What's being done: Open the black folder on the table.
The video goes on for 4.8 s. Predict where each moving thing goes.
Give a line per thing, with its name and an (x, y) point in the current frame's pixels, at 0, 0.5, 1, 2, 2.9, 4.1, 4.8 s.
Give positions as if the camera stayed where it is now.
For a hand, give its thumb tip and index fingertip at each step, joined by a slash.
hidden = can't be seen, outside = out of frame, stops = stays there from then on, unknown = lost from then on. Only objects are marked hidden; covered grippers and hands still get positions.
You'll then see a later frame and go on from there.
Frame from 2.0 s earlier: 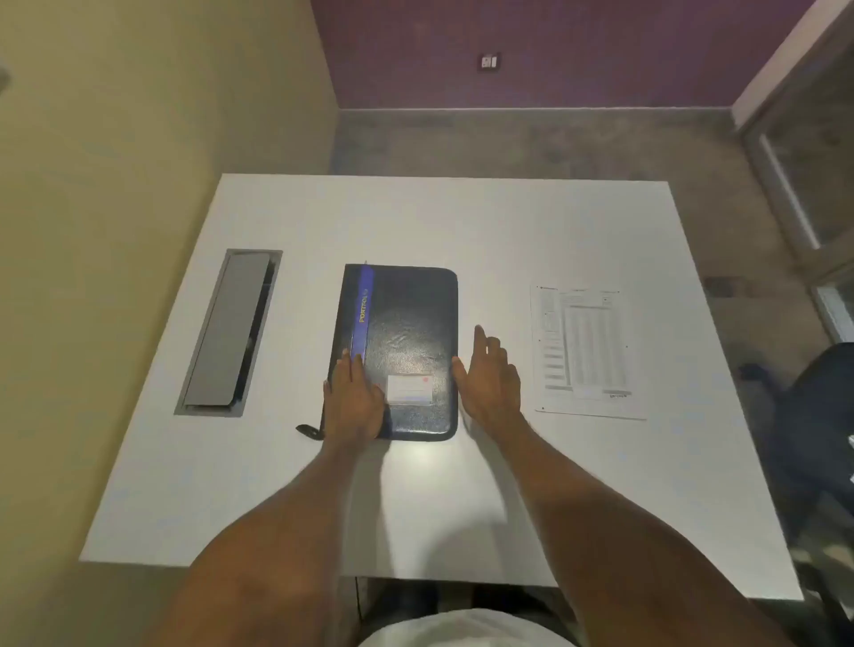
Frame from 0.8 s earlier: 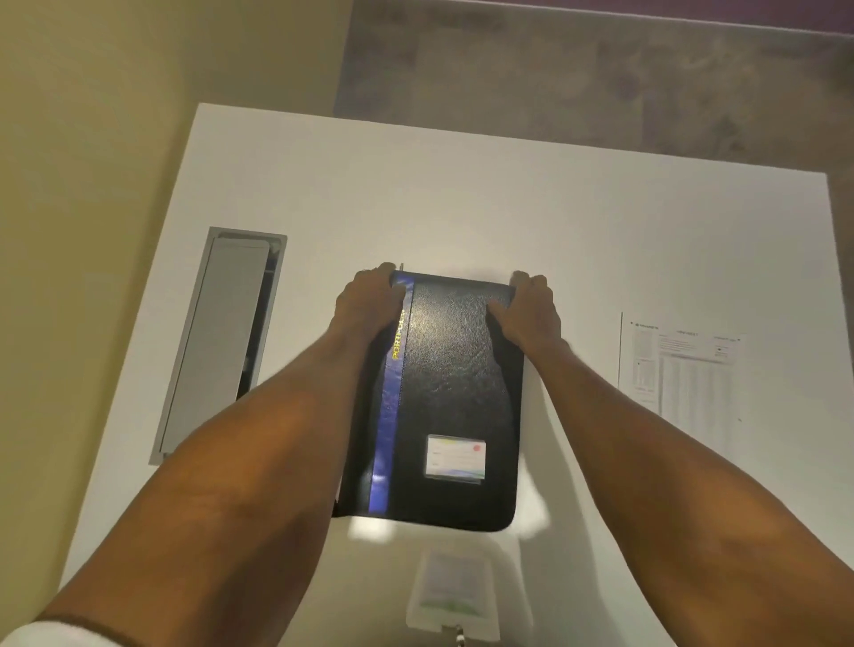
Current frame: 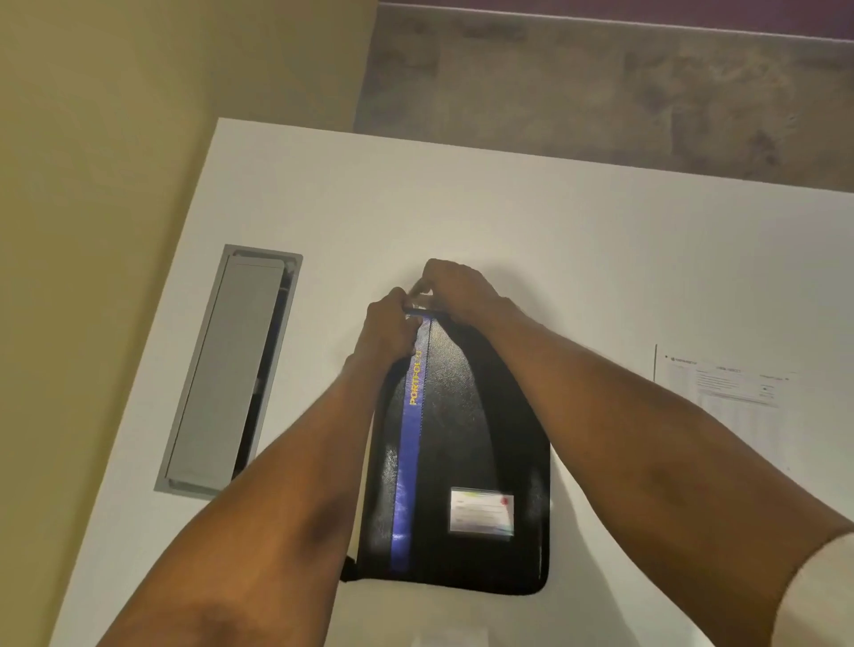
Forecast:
left hand: (409, 321)/(406, 315) (403, 311)/(409, 314) (411, 312)/(415, 317) (392, 315)/(403, 317) (517, 333)/(526, 315) (485, 604)/(491, 500) (484, 612)/(492, 536)
right hand: (427, 298)/(421, 294) (425, 307)/(422, 311) (444, 306)/(442, 312) (557, 357)/(551, 356) (554, 400)/(549, 394) (552, 535)/(546, 545) (503, 631)/(501, 629)

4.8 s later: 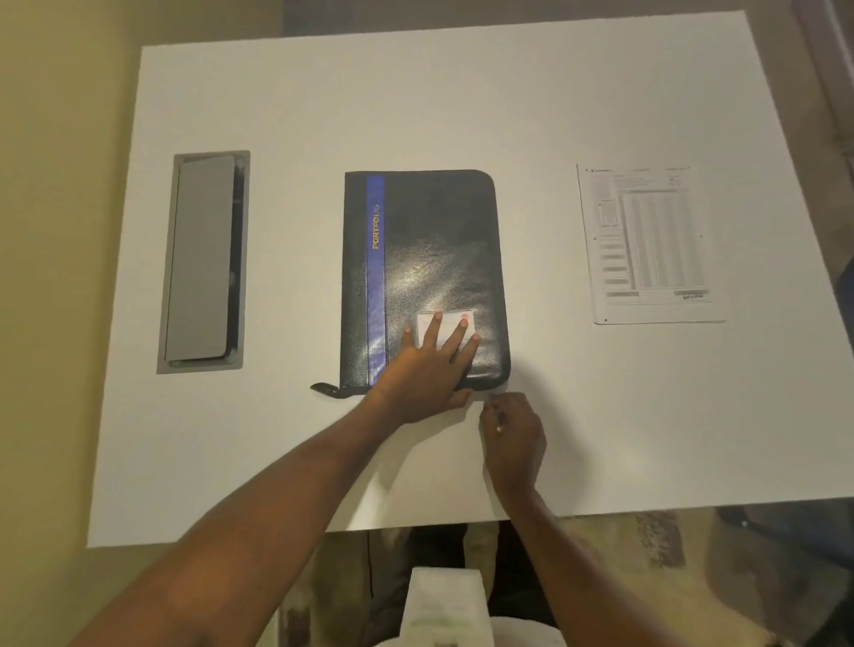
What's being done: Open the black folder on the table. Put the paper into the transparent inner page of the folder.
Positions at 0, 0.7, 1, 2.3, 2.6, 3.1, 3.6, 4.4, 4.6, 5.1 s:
black zippered portfolio folder: (424, 277) (431, 274) (416, 271) (347, 294) (342, 294) stops
left hand: (471, 392)/(467, 337) (471, 377)/(468, 334) (420, 379)/(406, 326) (250, 407)/(225, 383) (251, 413)/(221, 385) (422, 297)/(397, 261) (609, 249)/(590, 223) (630, 243)/(596, 241) (621, 236)/(589, 249) (628, 238)/(617, 246)

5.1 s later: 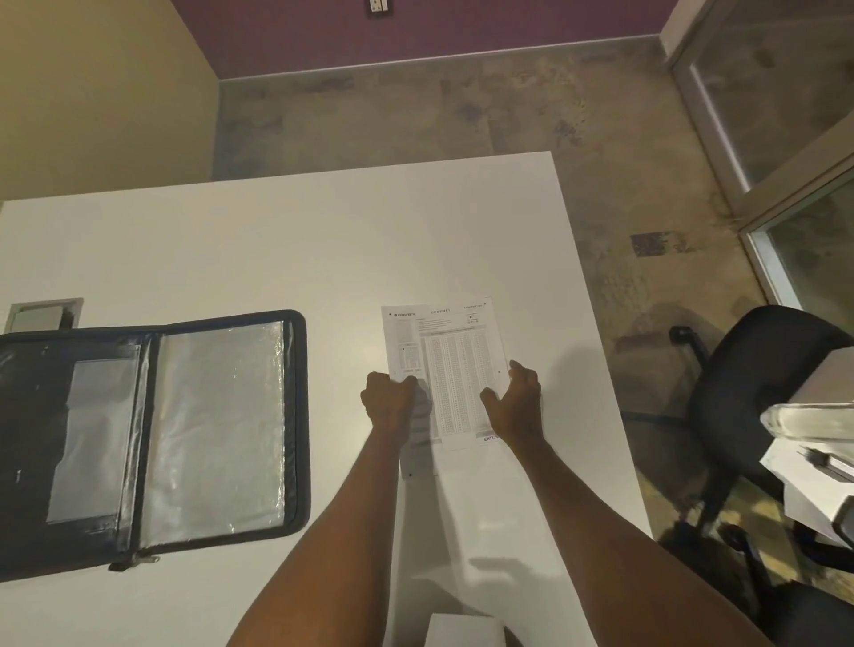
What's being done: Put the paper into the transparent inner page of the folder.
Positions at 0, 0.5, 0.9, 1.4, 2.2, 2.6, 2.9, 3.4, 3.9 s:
printed white paper sheets: (446, 382) (452, 381) (428, 380) (388, 369) (400, 372) (376, 371) (306, 382) (243, 386) (268, 354)
left hand: (411, 383)/(399, 392) (397, 382)/(407, 384) (366, 379)/(372, 368) (347, 374)/(340, 347) (359, 379)/(356, 360) (326, 383)/(333, 364) (240, 401)/(250, 390) (163, 395)/(170, 389) (154, 347)/(161, 344)
right hand: (489, 395)/(513, 369) (491, 396)/(512, 371) (465, 363)/(463, 341) (422, 373)/(426, 363) (418, 382)/(433, 365) (389, 381)/(393, 351) (321, 389)/(327, 366) (246, 383)/(251, 373) (272, 348)/(278, 339)

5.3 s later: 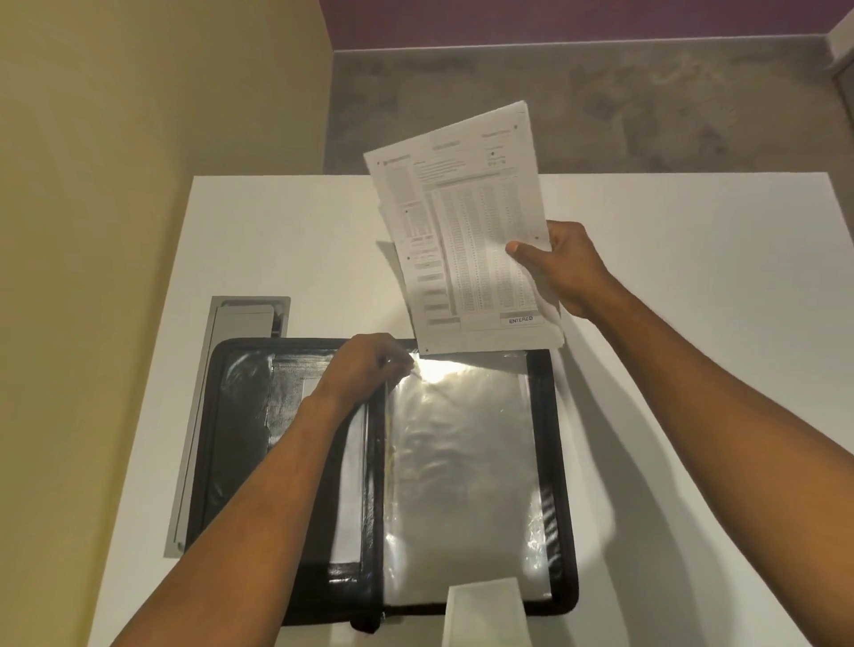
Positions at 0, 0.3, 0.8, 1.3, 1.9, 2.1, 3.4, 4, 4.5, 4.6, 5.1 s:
printed white paper sheets: (470, 237) (448, 250) (439, 289) (433, 295) (438, 298) (444, 303) (442, 220) (457, 217) (447, 229) (444, 234) (444, 255)
left hand: (410, 368)/(409, 372) (407, 367)/(411, 368) (454, 373)/(451, 360) (527, 356)/(528, 357) (516, 355)/(520, 356) (517, 354)/(520, 355) (490, 349)/(494, 348) (491, 353)/(492, 359) (487, 367)/(492, 377) (487, 364)/(492, 374) (497, 373)/(497, 372)
right hand: (510, 246)/(509, 227) (487, 250)/(482, 234) (468, 283)/(463, 275) (464, 288)/(460, 279) (467, 293)/(465, 284) (469, 294)/(469, 287) (482, 221)/(480, 208) (501, 217)/(494, 202) (490, 225)/(481, 211) (487, 228)/(477, 215) (481, 245)/(471, 238)

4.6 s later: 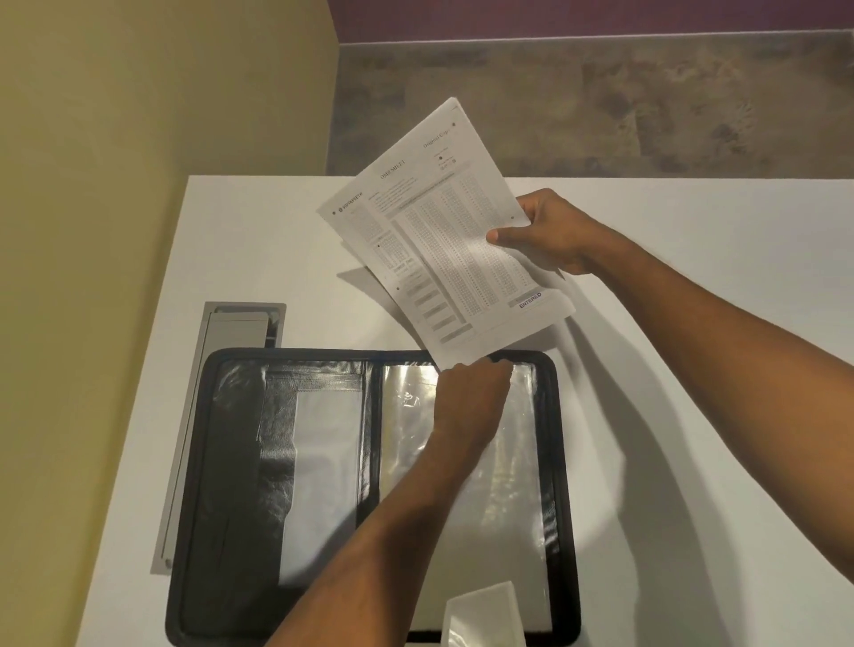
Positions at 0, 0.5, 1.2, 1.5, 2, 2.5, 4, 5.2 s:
printed white paper sheets: (446, 243) (445, 264) (482, 219) (470, 232) (441, 277) (432, 297) (441, 316) (457, 350)
left hand: (489, 381)/(494, 392) (499, 390)/(499, 389) (441, 369)/(446, 372) (448, 378)/(450, 378) (481, 375)/(474, 366) (514, 367)/(516, 376) (528, 399)/(528, 391) (520, 361)/(529, 374)
right hand: (491, 238)/(481, 223) (485, 255)/(475, 246) (525, 223)/(518, 205) (512, 234)/(504, 218) (476, 275)/(468, 267) (463, 291)/(459, 279) (471, 297)/(477, 298) (518, 344)/(532, 346)

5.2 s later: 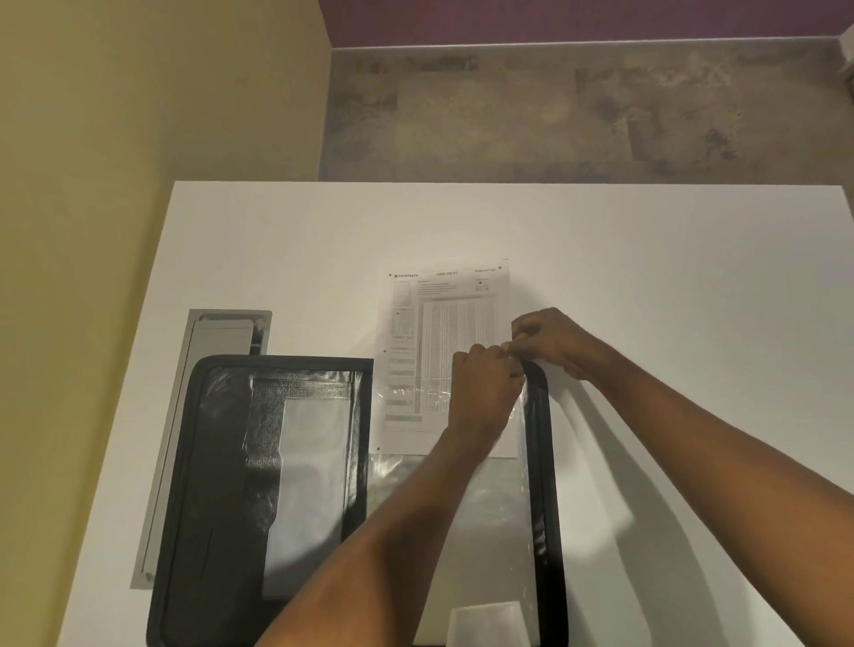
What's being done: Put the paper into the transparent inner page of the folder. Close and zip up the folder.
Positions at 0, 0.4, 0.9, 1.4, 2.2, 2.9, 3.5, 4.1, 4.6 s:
black zippered portfolio folder: (359, 496) (359, 496) (359, 496) (359, 496) (359, 496) (359, 496) (359, 496) (359, 487) (378, 536)
printed white paper sheets: (444, 358) (442, 361) (446, 402) (449, 447) (454, 502) (454, 510) stops
left hand: (507, 369)/(516, 382) (509, 366)/(517, 377) (509, 376)/(516, 391) (512, 373)/(517, 386) (500, 385)/(500, 390) (412, 390)/(407, 389) (391, 367)/(393, 343) (209, 404)/(182, 388) (185, 421)/(183, 447)
right hand: (505, 351)/(519, 353) (507, 315)/(514, 316) (507, 328)/(510, 320) (510, 350)/(498, 351) (511, 401)/(518, 397) (515, 402)/(520, 398) (536, 438)/(522, 417) (511, 634)/(522, 574) outside/(530, 594)

